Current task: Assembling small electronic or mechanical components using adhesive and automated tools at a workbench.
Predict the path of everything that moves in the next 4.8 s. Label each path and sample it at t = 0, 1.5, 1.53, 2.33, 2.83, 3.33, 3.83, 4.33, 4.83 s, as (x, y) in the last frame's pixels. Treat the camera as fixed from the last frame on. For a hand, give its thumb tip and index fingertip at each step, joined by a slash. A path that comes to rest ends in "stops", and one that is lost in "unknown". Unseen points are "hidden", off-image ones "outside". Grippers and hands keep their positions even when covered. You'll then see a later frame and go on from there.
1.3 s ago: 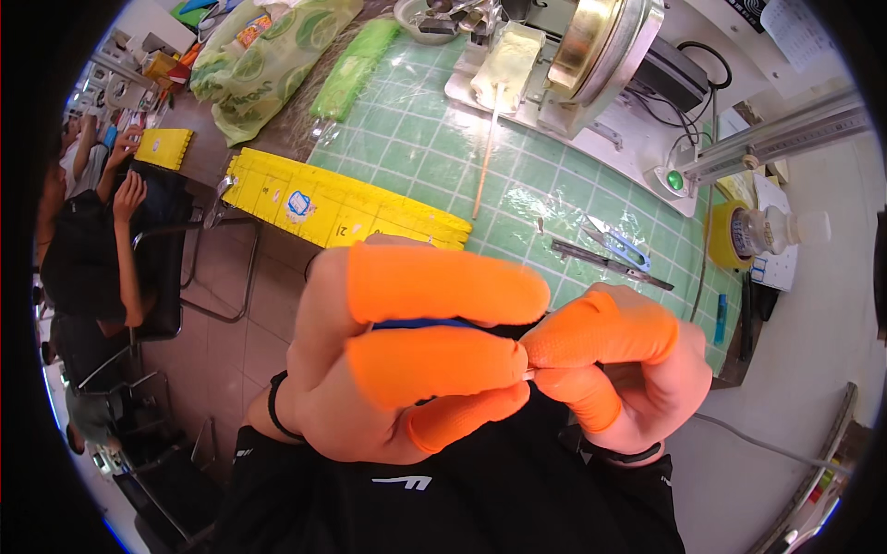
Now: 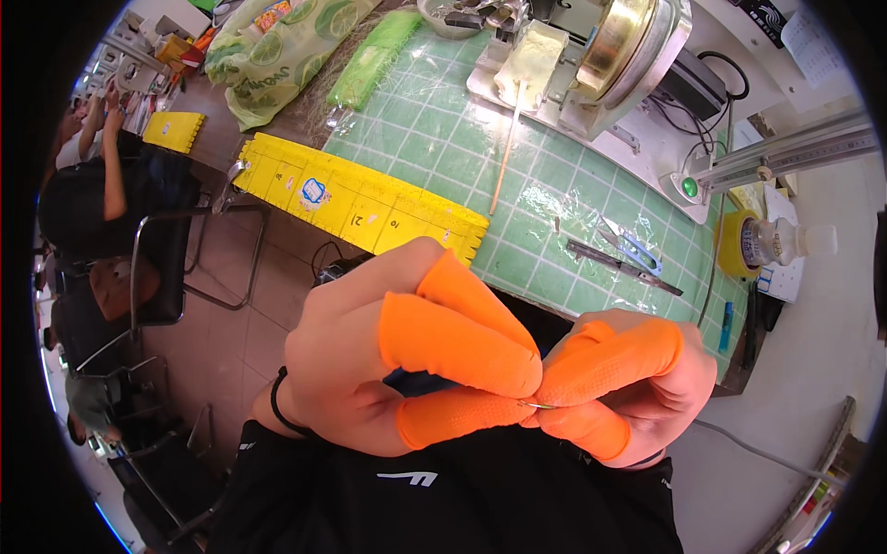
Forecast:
small metal fishhook with thin line: (538, 404) (443, 310) (438, 309) hidden hidden hidden hidden hidden hidden
left hand: (516, 406)/(515, 367) (430, 319)/(432, 294) (425, 317)/(425, 292) (358, 267)/(355, 251) (360, 263)/(361, 248) (352, 267)/(351, 251) (351, 262)/(343, 250) (349, 264)/(339, 250) (332, 252)/(334, 230)
right hand: (509, 416)/(543, 375) (469, 338)/(471, 315) (466, 338)/(470, 316) (474, 296)/(462, 238) (477, 293)/(463, 241) (473, 292)/(457, 237) (471, 295)/(457, 239) (467, 297)/(456, 240) (464, 299)/(460, 239)

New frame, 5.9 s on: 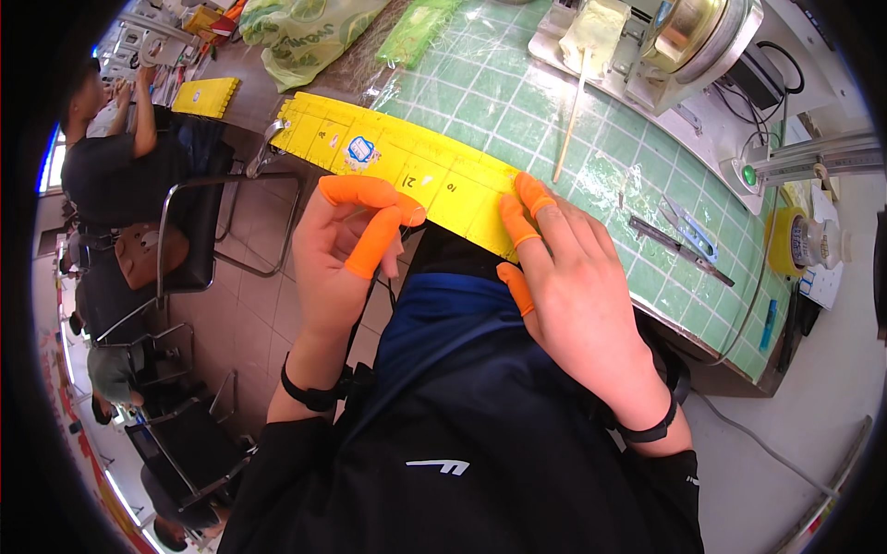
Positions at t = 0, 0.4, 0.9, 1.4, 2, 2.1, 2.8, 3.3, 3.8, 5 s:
small metal fishhook with thin line: hidden (475, 296) (514, 336) (513, 382) (485, 416) (504, 442) (501, 370) (495, 350) (497, 325) hidden
left hand: (393, 220)/(382, 195) (436, 335)/(417, 304) (437, 369)/(425, 368) (449, 420)/(433, 383) (460, 380)/(452, 371) (457, 376)/(451, 353) (487, 373)/(479, 275) (483, 358)/(453, 308) (478, 327)/(472, 311) (339, 273)/(346, 253)
right hand: (520, 271)/(523, 207) (526, 318)/(555, 251) (520, 357)/(557, 336) (516, 388)/(538, 356) (524, 419)/(521, 407) (535, 432)/(532, 418) (537, 399)/(539, 376) (531, 372)/(529, 346) (532, 348)/(534, 324) (484, 302)/(497, 230)

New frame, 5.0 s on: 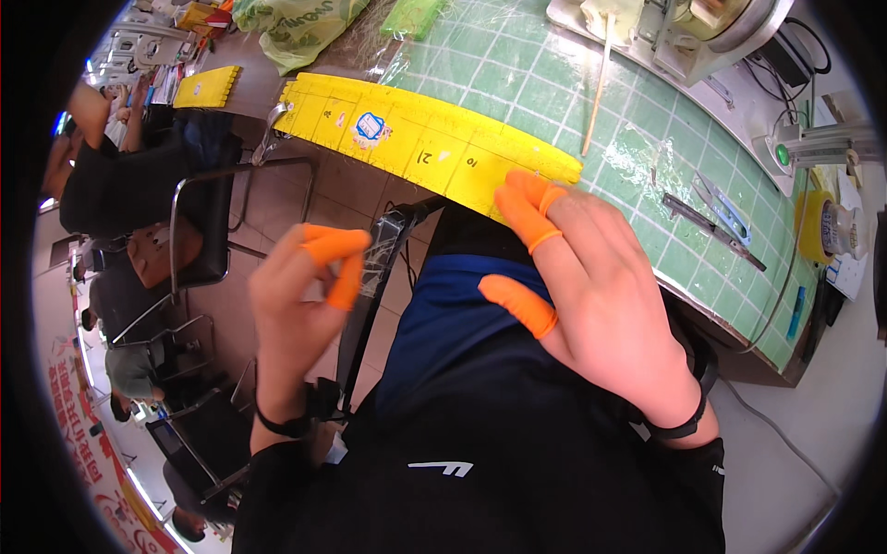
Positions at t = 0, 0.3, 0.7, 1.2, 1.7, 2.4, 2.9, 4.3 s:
left hand: (353, 260)/(359, 238) (422, 219)/(430, 195) (435, 214)/(432, 189) (415, 216)/(407, 197) (423, 207)/(425, 190) (367, 252)/(363, 202) (404, 487)/(384, 161) (619, 361)/(586, 131)
right hand: (511, 289)/(525, 211) (528, 274)/(524, 191) (530, 277)/(522, 195) unknown

